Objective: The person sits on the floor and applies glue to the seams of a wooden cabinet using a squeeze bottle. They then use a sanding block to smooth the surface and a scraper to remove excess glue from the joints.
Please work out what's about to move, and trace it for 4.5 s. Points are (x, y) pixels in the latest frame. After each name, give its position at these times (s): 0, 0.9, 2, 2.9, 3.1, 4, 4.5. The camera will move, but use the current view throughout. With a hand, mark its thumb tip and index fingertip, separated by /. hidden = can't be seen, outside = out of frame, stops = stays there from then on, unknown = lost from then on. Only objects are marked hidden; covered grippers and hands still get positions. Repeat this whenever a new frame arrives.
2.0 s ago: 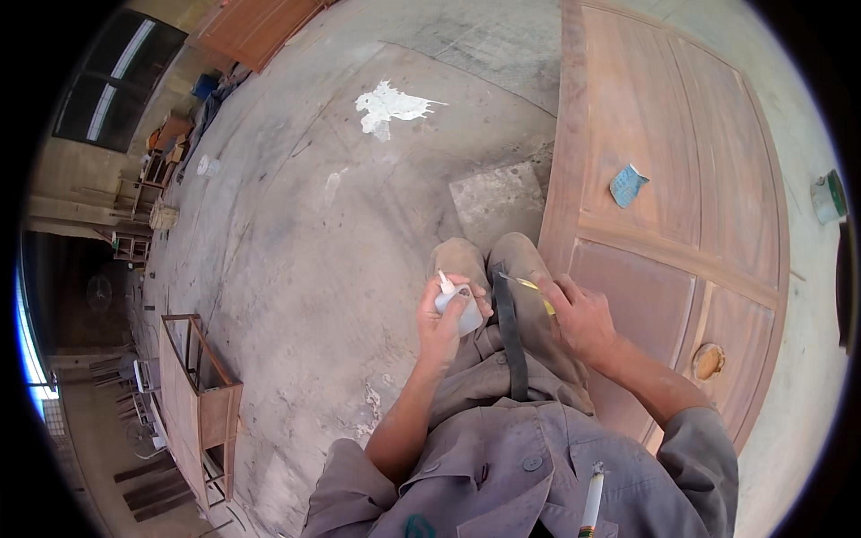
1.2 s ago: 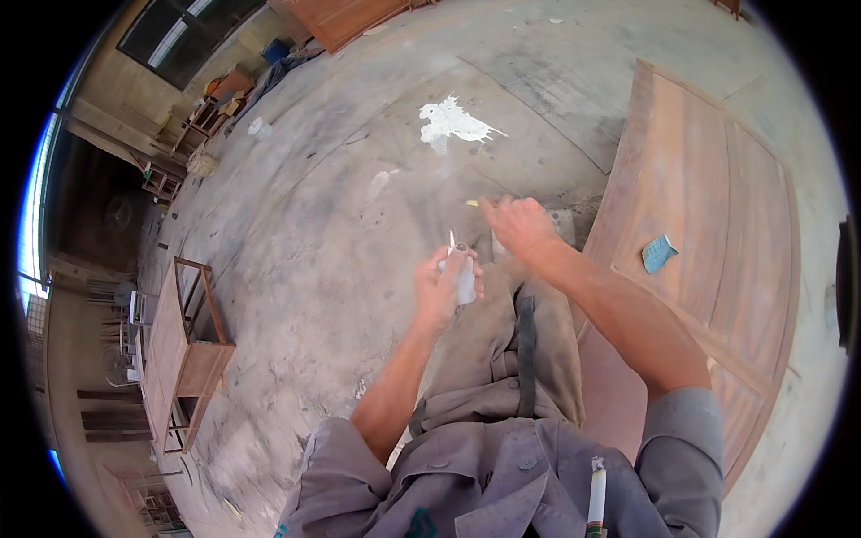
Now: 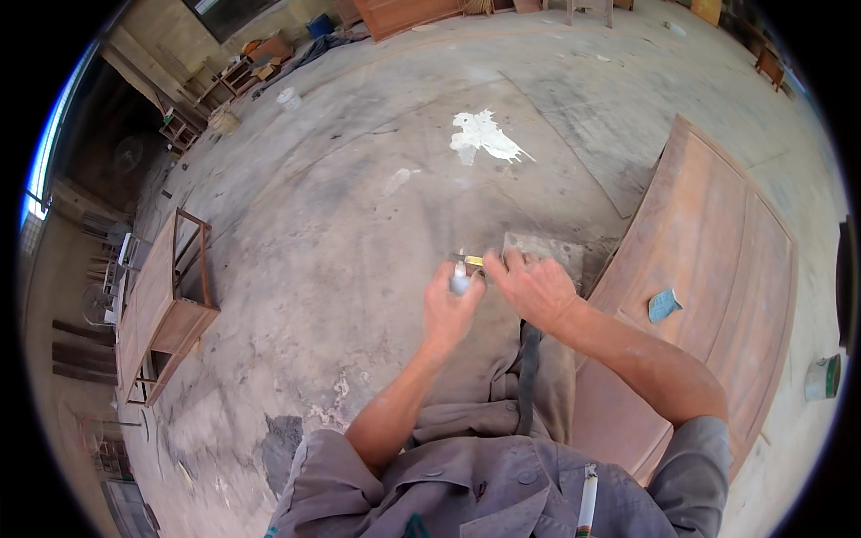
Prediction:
white glue squeeze bottle: (460, 280) (418, 264) (522, 316) (605, 423) (633, 430) (671, 425) (670, 425)
yellow-handled scraper blade: (472, 260) (458, 226) (615, 431) (582, 488) (574, 501) stops
cigarette in green holder: (588, 500) (588, 500) (588, 500) (588, 500) (588, 500) (646, 499) (478, 240)
left hand: (479, 274)/(468, 276) (437, 256)/(423, 257) (531, 311)/(524, 303) (612, 429)/(624, 410) (628, 414)/(645, 394) (686, 479)/(693, 506) (502, 257)/(497, 241)
right hand: (510, 277)/(501, 259) (488, 242)/(484, 227) (604, 444)/(606, 440) (595, 434)/(606, 420) (627, 439)/(636, 431) (672, 431)/(675, 428) (673, 428)/(672, 428)

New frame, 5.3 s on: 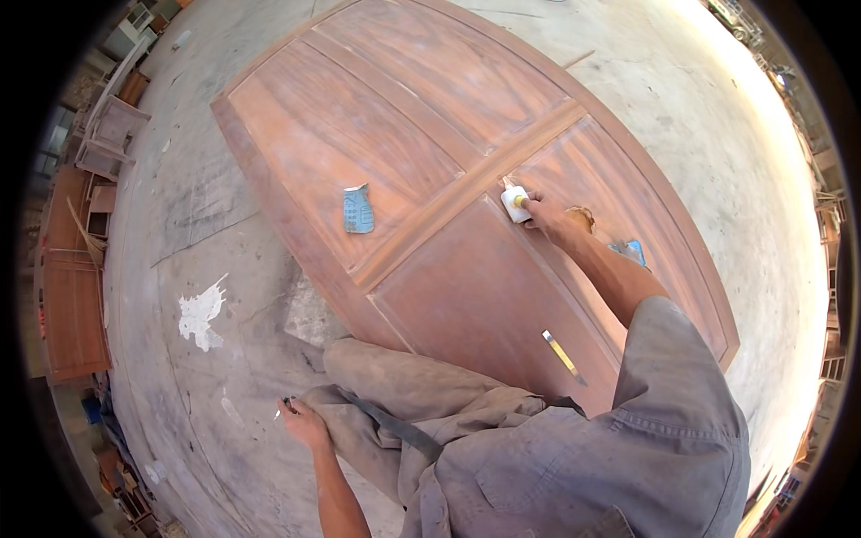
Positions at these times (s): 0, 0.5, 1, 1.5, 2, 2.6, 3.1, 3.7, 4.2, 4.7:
white glue squeeze bottle: (517, 203) (515, 205) (511, 210) (509, 210) (508, 213) (503, 225) (497, 321) (501, 326) (500, 319) (489, 302)
right hand: (519, 199)/(519, 200) (518, 201)/(517, 202) (514, 208)/(515, 207) (513, 208)/(513, 208) (511, 211)/(511, 210) (512, 230)/(506, 221) (510, 324)/(500, 310) (511, 327)/(507, 316) (509, 321)/(505, 311) (497, 302)/(493, 295)

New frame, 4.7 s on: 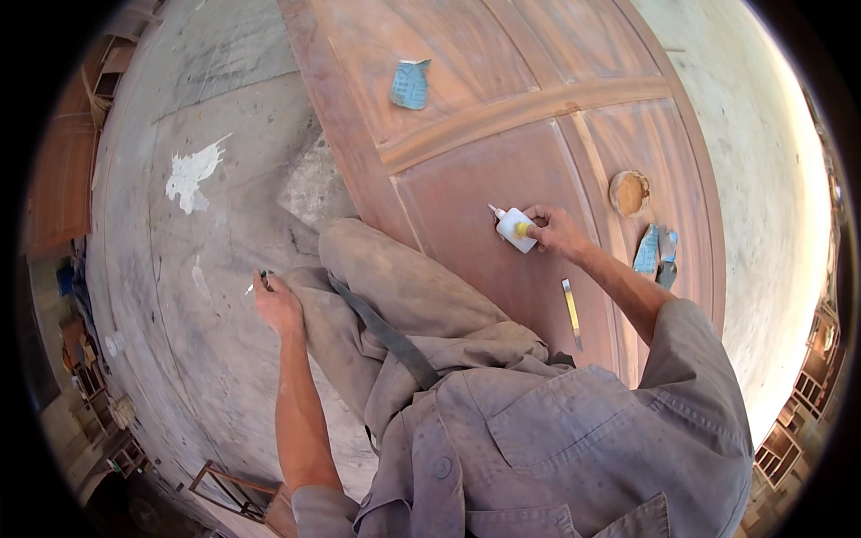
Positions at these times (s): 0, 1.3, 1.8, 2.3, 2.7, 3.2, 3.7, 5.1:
white glue squeeze bottle: (517, 229) (511, 216) (502, 197) (500, 191) (495, 181) (495, 181) (494, 179) (646, 190)
right hand: (526, 232)/(523, 223) (523, 215)/(520, 210) (513, 196)/(510, 191) (510, 190)/(508, 185) (504, 180)/(502, 177) (504, 179)/(502, 177) (503, 177)/(501, 174) (640, 206)/(648, 191)

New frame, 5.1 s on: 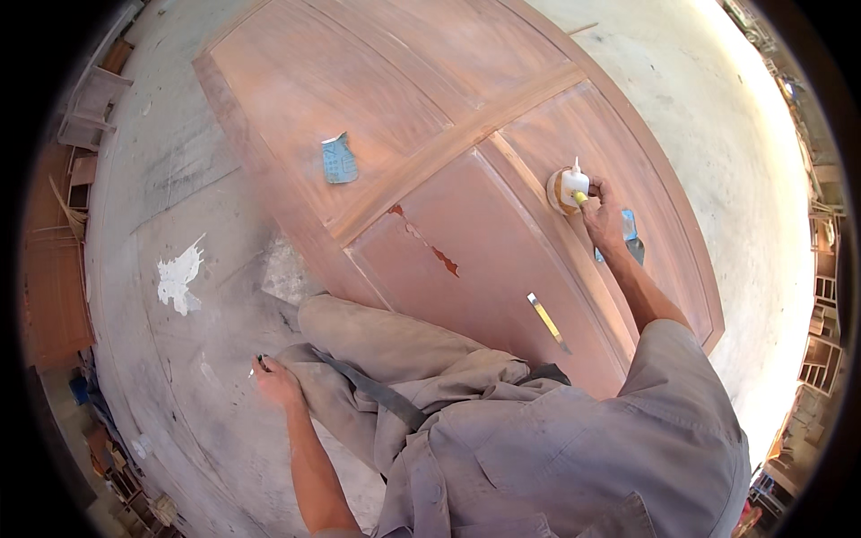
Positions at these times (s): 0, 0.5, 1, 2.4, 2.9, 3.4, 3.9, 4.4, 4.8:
folded blue and white sandpaper: (628, 223) (628, 223) (626, 226) (508, 162) (537, 117) (524, 115) (492, 132) (491, 139) (484, 140)
right hand: (583, 199)/(587, 182) (580, 198)/(586, 185) (624, 237)/(634, 218) (515, 164)/(511, 162) (540, 124)/(545, 110) (528, 124)/(527, 119) (499, 149)/(489, 131) (503, 157)/(491, 134) (493, 148)/(487, 131)

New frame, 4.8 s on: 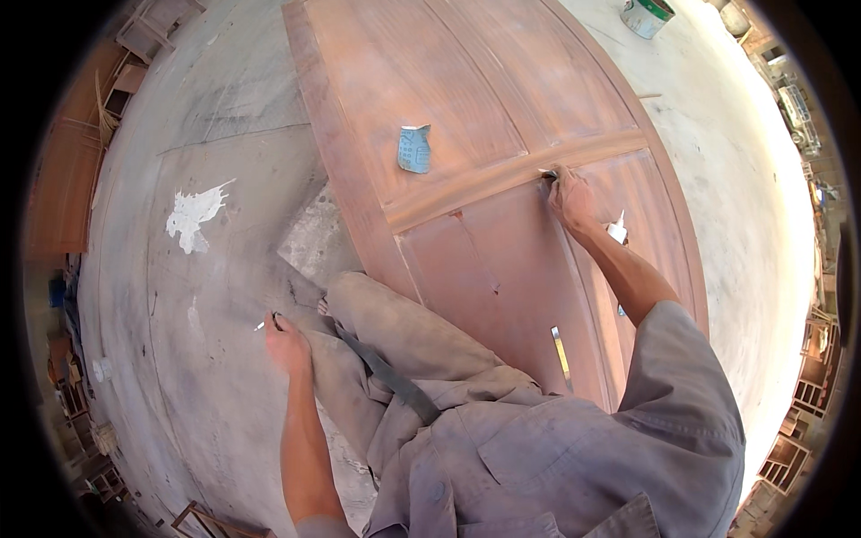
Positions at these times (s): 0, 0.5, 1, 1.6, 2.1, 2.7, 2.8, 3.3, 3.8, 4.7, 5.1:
folded blue and white sandpaper: (550, 175) (494, 207) (491, 204) (487, 212) (491, 200) (475, 213) (465, 214) (475, 226) (486, 235) (499, 263) (499, 265)
right hand: (557, 185)/(554, 167) (505, 209)/(498, 196) (496, 209)/(492, 201) (494, 208)/(493, 203) (491, 203)/(487, 198) (491, 216)/(479, 205) (488, 223)/(472, 208) (493, 256)/(472, 235) (501, 262)/(480, 245) (512, 295)/(493, 272) (510, 293)/(492, 271)

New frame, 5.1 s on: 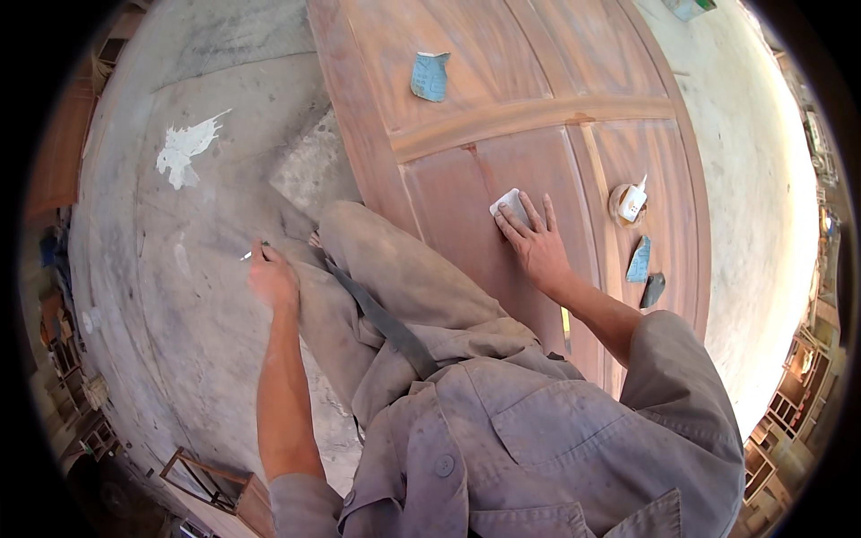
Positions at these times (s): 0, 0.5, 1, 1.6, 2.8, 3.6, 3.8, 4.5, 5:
yellow-handled scraper blade: (565, 324) (565, 324) (565, 324) (565, 324) (565, 324) (565, 324) (563, 307) (525, 262) (516, 244)
folded blue and white sandpaper: (509, 207) (516, 232) (503, 194) (615, 273) (618, 281) stops
right hand: (517, 239)/(500, 213) (525, 263)/(507, 237) (512, 226)/(494, 201) (627, 269)/(635, 253) (542, 293)/(545, 280) (587, 286)/(595, 278) (560, 318)/(570, 307) (525, 281)/(517, 250) (516, 267)/(507, 235)

